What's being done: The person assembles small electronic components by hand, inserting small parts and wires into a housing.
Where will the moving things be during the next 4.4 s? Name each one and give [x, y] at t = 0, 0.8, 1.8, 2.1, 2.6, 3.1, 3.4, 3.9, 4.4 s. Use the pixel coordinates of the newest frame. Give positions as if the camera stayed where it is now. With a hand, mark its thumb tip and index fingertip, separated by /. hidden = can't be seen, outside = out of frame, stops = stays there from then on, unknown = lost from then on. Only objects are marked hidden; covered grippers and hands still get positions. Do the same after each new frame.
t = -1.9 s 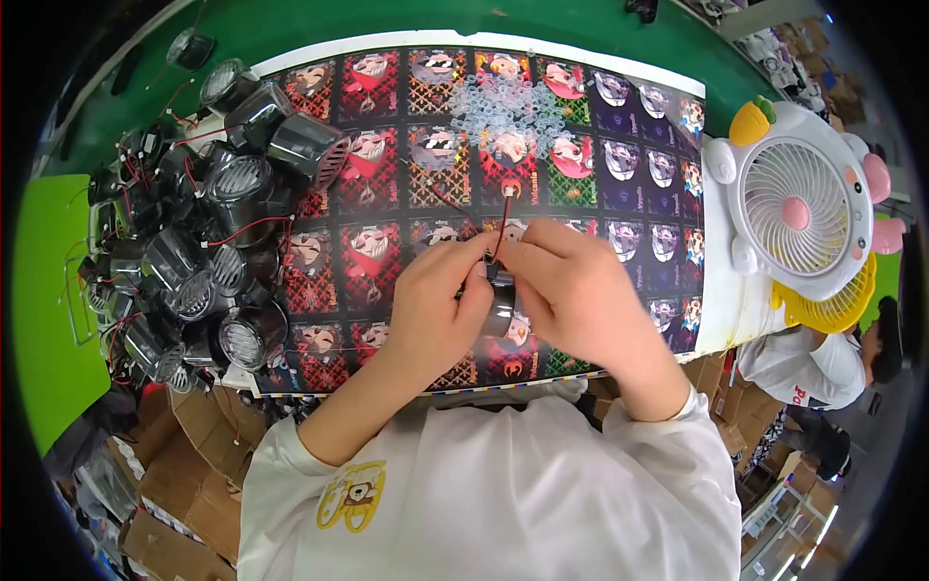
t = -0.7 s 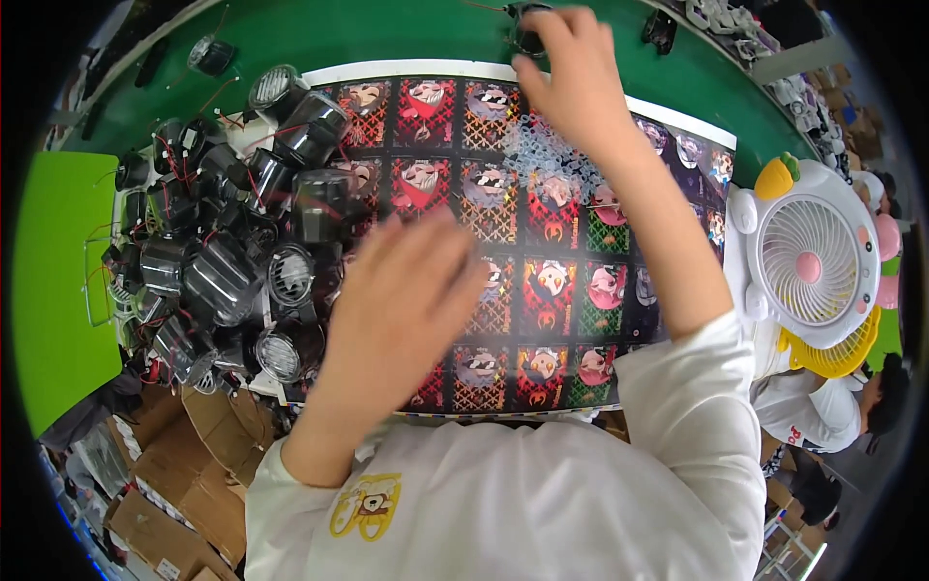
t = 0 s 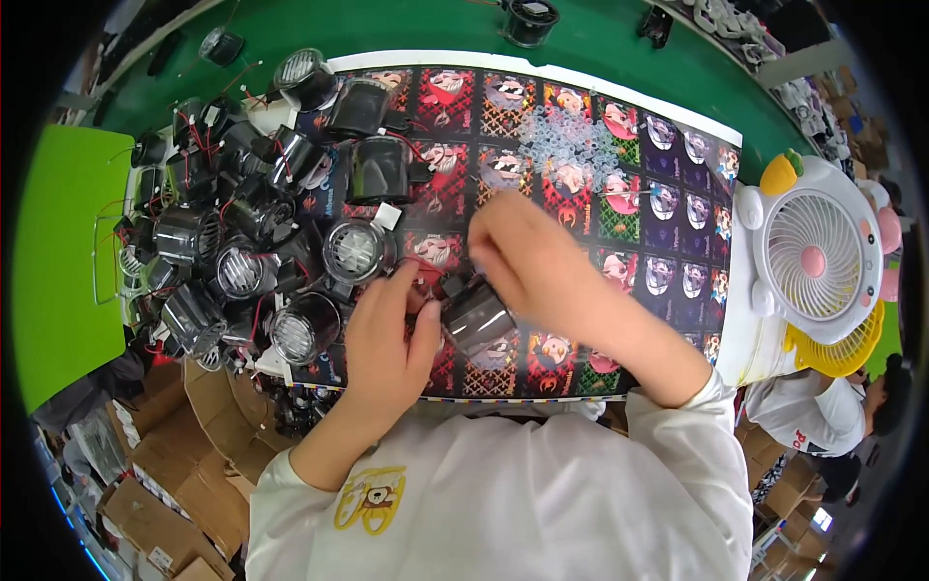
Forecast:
black cylindrical housing with wires: [473, 312] hidden [527, 314] [510, 317] [507, 297] [521, 315] stops
thin metal pick with blue handle: [621, 193] [621, 193] [621, 193] [621, 193] [621, 193] [621, 193] [624, 196] [535, 295] hidden
left hand: [432, 310]/[425, 278] [542, 319]/[554, 307] [500, 302]/[511, 266] [507, 308]/[512, 280] [500, 285]/[515, 242] [508, 294]/[528, 259] [507, 293]/[523, 266] [509, 295]/[522, 256] [499, 287]/[516, 257]
right hand: [483, 259]/[481, 244] [560, 325]/[566, 313] [561, 271]/[552, 258] [532, 293]/[519, 280] [529, 281]/[522, 272] [582, 246]/[572, 228] [625, 221]/[627, 214] [546, 313]/[536, 297] [579, 282]/[556, 265]

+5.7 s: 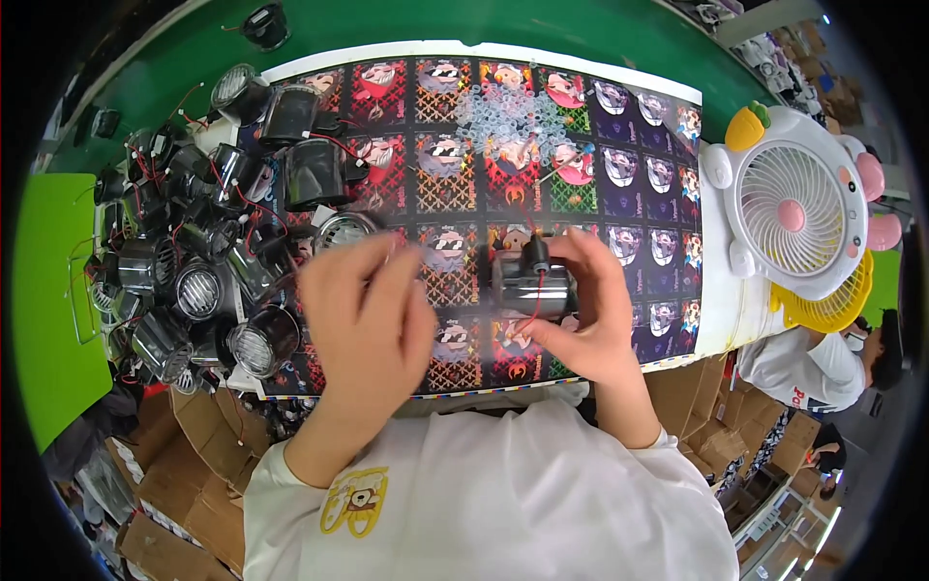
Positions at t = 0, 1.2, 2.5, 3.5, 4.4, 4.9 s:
black cylindrical housing with wires: [533, 285] [485, 304] hidden hidden [527, 292] [529, 294]
left hand: [407, 284]/[408, 233] [462, 334]/[474, 286] [535, 344]/[560, 338] [567, 311]/[581, 294] [517, 278]/[533, 248] [519, 278]/[545, 245]
right hand: [521, 326]/[563, 232] [665, 346]/[684, 352] [588, 218]/[582, 206] [608, 305]/[616, 290] [649, 256]/[640, 247] [563, 252]/[551, 239]

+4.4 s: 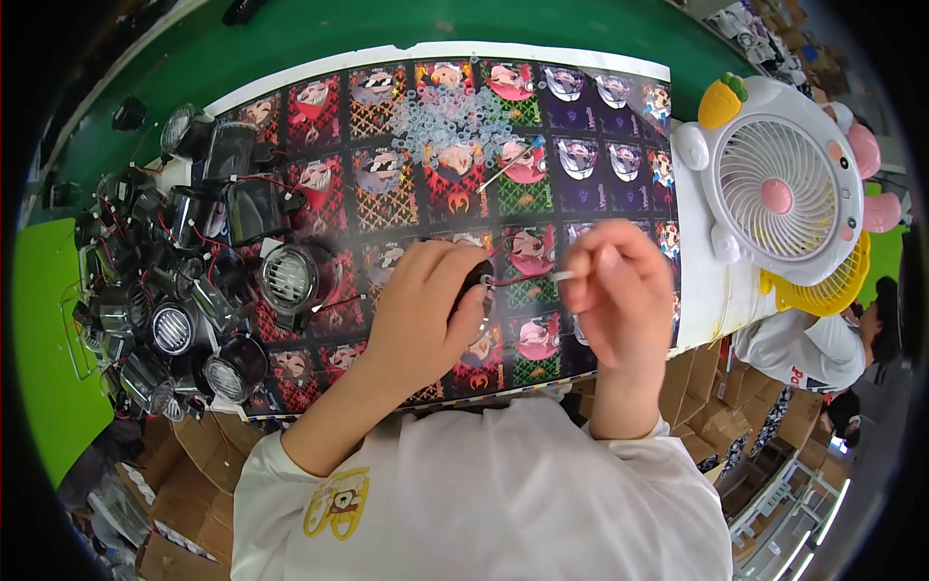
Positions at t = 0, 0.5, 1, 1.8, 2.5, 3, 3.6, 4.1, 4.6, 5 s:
black cylindrical housing with wires: [478, 302] [479, 305] [475, 296] [472, 305] [454, 314] [446, 325] [443, 323] outside outside outside
black cylindrical housing with wires: [296, 276] [296, 276] [296, 276] [296, 276] [296, 276] [296, 276] [296, 276] [296, 276] [333, 250] [393, 278]
thin metal pick with blue handle: [508, 166] [508, 166] [499, 276] [478, 269] [561, 215] stops
left hand: [467, 289]/[481, 256] [470, 288]/[493, 252] [456, 281]/[481, 244] [459, 276]/[473, 243] [446, 323]/[433, 274] [447, 340]/[434, 291] [441, 340]/[428, 300] [322, 348]/[300, 310] [356, 293]/[334, 246] [395, 342]/[412, 299]
right hand: [599, 259]/[590, 249] [513, 258]/[496, 247] [512, 276]/[517, 270] [503, 277]/[488, 262] [452, 357]/[455, 265] [451, 353]/[452, 293] [452, 343]/[450, 297] outside [480, 52]/[480, 40] [488, 181]/[488, 170]

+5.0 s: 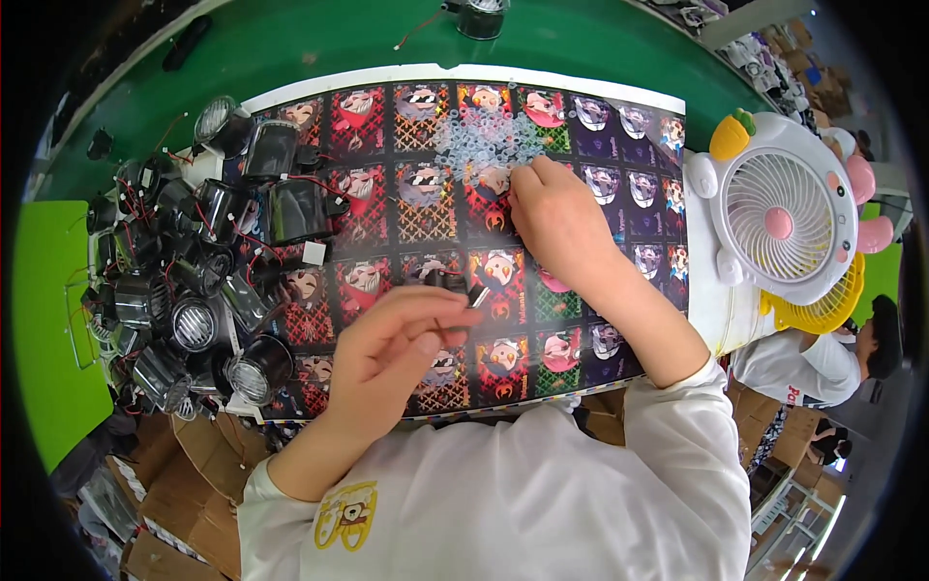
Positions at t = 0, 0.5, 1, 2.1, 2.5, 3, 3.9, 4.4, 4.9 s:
black cylindrical housing with wires: [443, 288] [444, 305] [466, 292] [478, 318] [482, 316] [484, 310] [486, 319] [433, 296] [445, 279]
thin metal pick with blue handle: [586, 237] [586, 237] [586, 237] [567, 234] [512, 307] [492, 289] [532, 247] [550, 228] [561, 183]
left hand: [434, 350]/[456, 309] [478, 364]/[495, 323] [484, 345]/[500, 311] [472, 305]/[491, 268] [470, 299]/[489, 260] [468, 292]/[490, 256] [469, 292]/[485, 262] [403, 334]/[398, 308] [470, 323]/[474, 301]
right hand: [520, 201]/[521, 191] [528, 286]/[532, 270] [527, 342]/[519, 320] [573, 245]/[571, 232] [525, 305]/[531, 303] [504, 300]/[503, 289] [512, 268]/[513, 262] [566, 240]/[562, 219] [554, 213]/[555, 205]

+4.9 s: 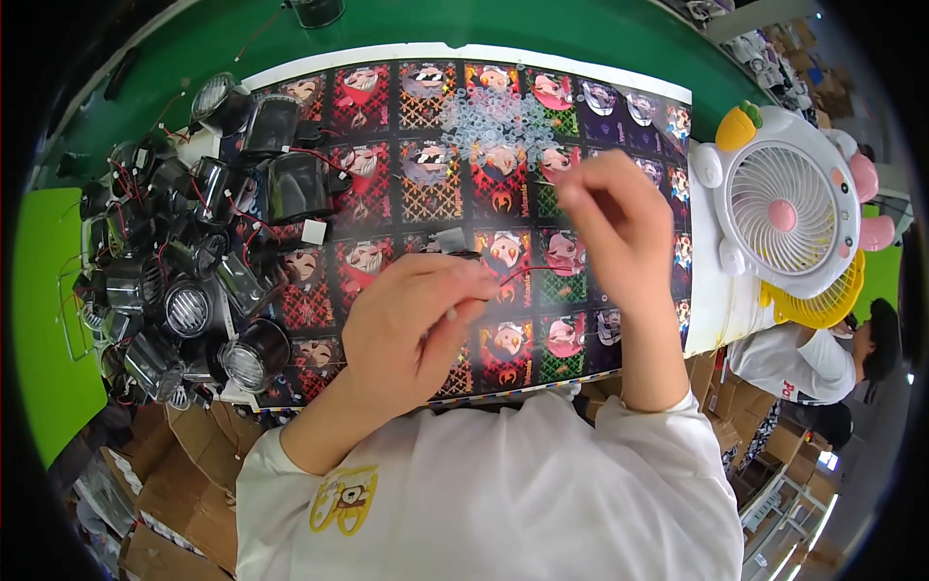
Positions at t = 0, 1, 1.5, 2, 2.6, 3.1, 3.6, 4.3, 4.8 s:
black cylindrical housing with wires: [453, 256] [452, 254] [512, 283] [509, 294] [509, 283] [504, 278] [510, 268] [506, 272] outside
thin metal pick with blue handle: [552, 183] [552, 183] [552, 183] [552, 183] [515, 266] [510, 272] [515, 251] [576, 227] [576, 227]
left hand: [477, 304]/[484, 280] [522, 294]/[544, 270] [497, 266]/[509, 231] [499, 272]/[519, 238] [490, 265]/[510, 229] [488, 270]/[505, 233] [481, 264]/[498, 229] [477, 258]/[477, 232] [317, 193]/[319, 164]
right hand: [563, 194]/[564, 185] [567, 295]/[557, 282] [539, 256]/[521, 241] [533, 254]/[518, 243] [529, 280]/[527, 267] [521, 291]/[519, 281] [521, 269]/[519, 256] [498, 303]/[519, 236] [511, 24]/outside

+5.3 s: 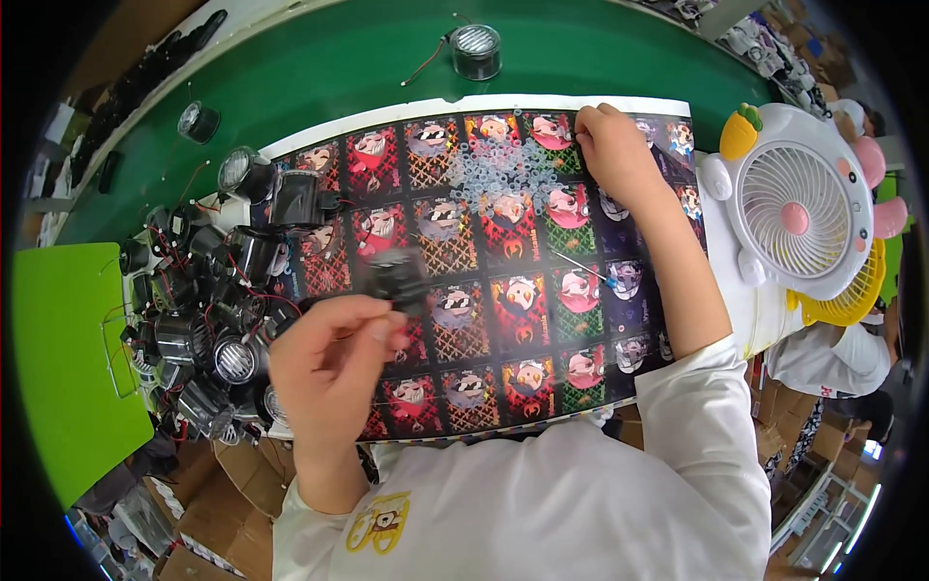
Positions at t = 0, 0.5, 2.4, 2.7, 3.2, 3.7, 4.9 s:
black cylindrical housing with wires: [395, 282] hidden [529, 328] [530, 326] [532, 328] [502, 339] hidden
thin metal pick with blue handle: [584, 267] [584, 267] [549, 306] [540, 301] [531, 291] [578, 247] [585, 269]
left hand: [374, 323]/[380, 302] [523, 341]/[532, 326] [521, 312]/[531, 278] [516, 302]/[533, 269] [508, 300]/[531, 270] [466, 338]/[465, 309] [539, 356]/[552, 340]
right hand: [582, 135]/[585, 130] [547, 326]/[550, 309] [567, 306]/[566, 295] [557, 324]/[544, 304] [566, 317]/[544, 288] [588, 258]/[586, 240] [569, 351]/[575, 340]

